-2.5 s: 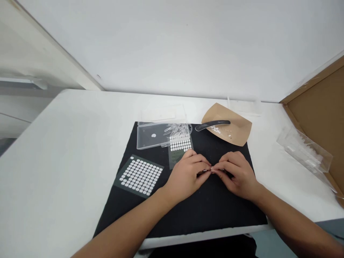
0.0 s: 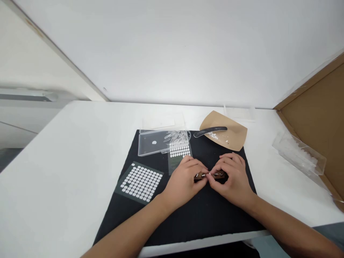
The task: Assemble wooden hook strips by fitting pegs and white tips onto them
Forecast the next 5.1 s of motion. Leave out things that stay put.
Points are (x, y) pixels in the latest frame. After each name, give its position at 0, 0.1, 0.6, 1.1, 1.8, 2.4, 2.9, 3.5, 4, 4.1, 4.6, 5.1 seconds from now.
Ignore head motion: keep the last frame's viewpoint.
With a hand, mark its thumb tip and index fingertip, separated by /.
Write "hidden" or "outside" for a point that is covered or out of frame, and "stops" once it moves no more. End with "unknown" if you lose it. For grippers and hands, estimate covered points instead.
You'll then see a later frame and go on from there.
small metal peg with white tip: (207, 174) (207, 174) (207, 174) (207, 174) (210, 174) (214, 177) (213, 180) (215, 184) (213, 185) (213, 185) (212, 180) (214, 181)
left hand: (206, 176)/(210, 175) (205, 176)/(210, 175) (204, 174)/(205, 177) (205, 175)/(207, 178) (209, 174)/(209, 172) (212, 178)/(213, 177) (213, 181)/(210, 182) (214, 187)/(213, 189) (213, 184)/(210, 190) (213, 183)/(210, 189) (211, 175)/(207, 181) (210, 172)/(206, 175)
right hand: (210, 173)/(214, 175) (210, 173)/(214, 175) (210, 173)/(213, 176) (211, 173)/(214, 177) (210, 179)/(211, 174) (215, 177)/(214, 180) (217, 178)/(214, 180) (218, 179)/(214, 182) (217, 176)/(215, 184) (218, 175)/(215, 183) (224, 171)/(211, 176) (225, 169)/(212, 175)

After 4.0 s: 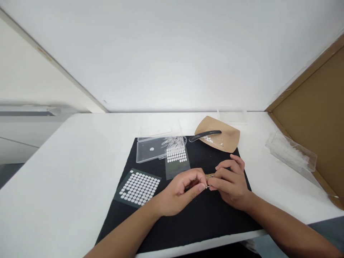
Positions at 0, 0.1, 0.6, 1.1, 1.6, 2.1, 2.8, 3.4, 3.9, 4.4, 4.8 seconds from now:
small metal peg with white tip: (207, 186) (207, 186) (206, 181) (207, 182) (209, 183) (220, 171) (234, 158) (240, 156) (240, 155) (230, 163) (216, 174)
left hand: (206, 184)/(204, 191) (206, 184)/(205, 190) (204, 176)/(202, 183) (203, 173)/(200, 177) (207, 182)/(203, 182) (203, 176)/(202, 181) (200, 170)/(204, 171) (212, 140)/(209, 141) (221, 132)/(219, 133) (226, 166)/(227, 160) (216, 176)/(219, 173)
right hand: (211, 177)/(210, 185) (212, 176)/(210, 184) (217, 172)/(204, 177) (218, 170)/(206, 176) (216, 172)/(206, 175) (224, 166)/(219, 168) (236, 156)/(233, 157) (239, 155)/(235, 155) (239, 154)/(235, 153) (226, 161)/(223, 161) (216, 170)/(215, 172)

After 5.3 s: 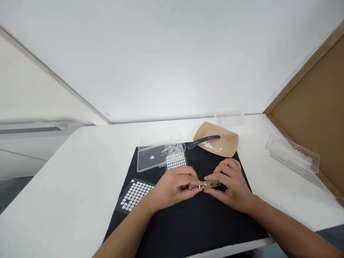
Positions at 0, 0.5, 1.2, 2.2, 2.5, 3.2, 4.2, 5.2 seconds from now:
small metal peg with white tip: (192, 186) (192, 186) (192, 186) (193, 186) (198, 183) (211, 192) (212, 195) (210, 199)
left hand: (201, 188)/(207, 186) (198, 187)/(201, 190) (198, 185)/(202, 187) (191, 186)/(194, 189) (200, 184)/(201, 185) (211, 193)/(209, 193) (208, 193)/(211, 197) (209, 195)/(206, 201)
right hand: (206, 187)/(207, 179) (208, 189)/(208, 180) (209, 185)/(209, 181) (209, 185)/(208, 182) (211, 191)/(209, 172) (210, 197)/(208, 194) (211, 200)/(214, 201) (212, 200)/(213, 200)

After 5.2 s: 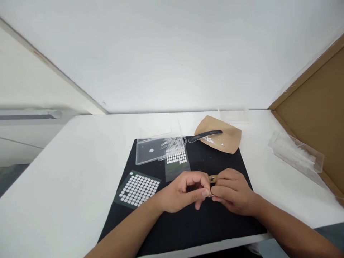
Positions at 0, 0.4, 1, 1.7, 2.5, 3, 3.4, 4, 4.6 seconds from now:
small metal peg with white tip: (211, 196) (212, 192) (215, 196) (213, 188) (214, 189) (215, 191) (223, 177) (231, 165) (220, 168)
left hand: (210, 192)/(207, 198) (210, 189)/(209, 195) (210, 201)/(214, 198) (216, 196)/(211, 193) (213, 187)/(209, 192) (206, 173)/(205, 181) (202, 171)/(208, 174) (209, 147)/(210, 148) (213, 165)/(211, 168)
right hand: (213, 198)/(213, 197) (214, 192)/(212, 190) (218, 188)/(213, 189) (216, 181)/(211, 183) (217, 182)/(213, 183) (219, 180)/(212, 184) (226, 171)/(219, 170) (231, 163)/(226, 162) (220, 168)/(216, 165)

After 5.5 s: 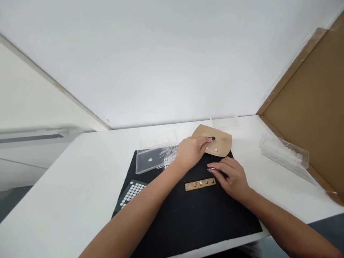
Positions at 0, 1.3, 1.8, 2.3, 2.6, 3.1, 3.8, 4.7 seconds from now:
small metal peg with white tip: (211, 169) (185, 183) (186, 185) stops
small metal peg with white tip: (213, 182) (213, 182) hidden hidden hidden hidden hidden (201, 190)
left hand: (207, 143)/(211, 142) (182, 186)/(185, 190) (184, 187)/(185, 191) (187, 187)/(189, 189) (186, 186)/(188, 190) (187, 185)/(189, 188) (191, 190)/(191, 188) (197, 191)/(202, 190)
right hand: (211, 169)/(207, 167) (204, 189)/(200, 177) (204, 189)/(199, 179) (204, 187)/(200, 179) (205, 187)/(201, 180) (202, 183)/(202, 183) (204, 181)/(202, 183) (203, 191)/(203, 193)

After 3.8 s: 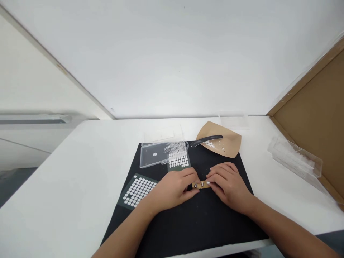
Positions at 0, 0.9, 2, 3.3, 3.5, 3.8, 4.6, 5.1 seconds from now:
left hand: (197, 189)/(197, 187) (206, 193)/(212, 193) (205, 193)/(210, 193) (208, 194)/(206, 187) (209, 193)/(207, 185) (210, 189)/(206, 186) (211, 189)/(209, 189) (208, 193)/(212, 193)
right hand: (211, 181)/(209, 184) (212, 192)/(211, 194) (212, 188)/(210, 190) (213, 188)/(210, 192) (213, 187)/(210, 190) (214, 184)/(212, 189) (209, 194)/(212, 191) (210, 195)/(216, 201)

